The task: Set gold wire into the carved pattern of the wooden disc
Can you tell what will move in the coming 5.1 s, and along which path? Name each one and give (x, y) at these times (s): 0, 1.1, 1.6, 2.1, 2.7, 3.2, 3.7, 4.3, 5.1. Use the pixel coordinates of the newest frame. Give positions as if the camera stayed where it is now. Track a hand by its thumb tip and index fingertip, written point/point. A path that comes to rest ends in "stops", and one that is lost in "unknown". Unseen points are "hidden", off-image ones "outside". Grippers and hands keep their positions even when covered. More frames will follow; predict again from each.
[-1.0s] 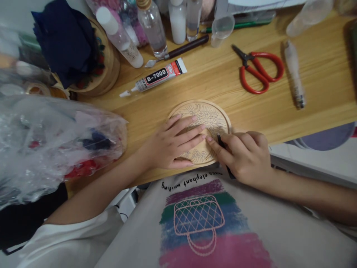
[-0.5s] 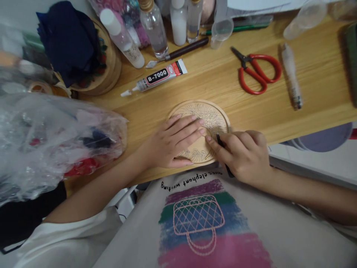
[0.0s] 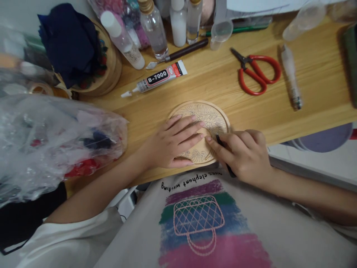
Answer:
black tweezers: (225, 157) (225, 165) (225, 163) (225, 163) stops
left hand: (195, 164)/(202, 136) (194, 163)/(201, 137) (193, 164)/(200, 132) (195, 161)/(200, 135) (194, 162)/(193, 133) (191, 158)/(191, 132) (183, 136)/(184, 132) (194, 156)/(198, 134) (194, 160)/(196, 127)
right hand: (215, 148)/(208, 138) (210, 162)/(208, 153) (210, 156)/(207, 153) (210, 154)/(208, 152) (209, 155)/(211, 155) stops

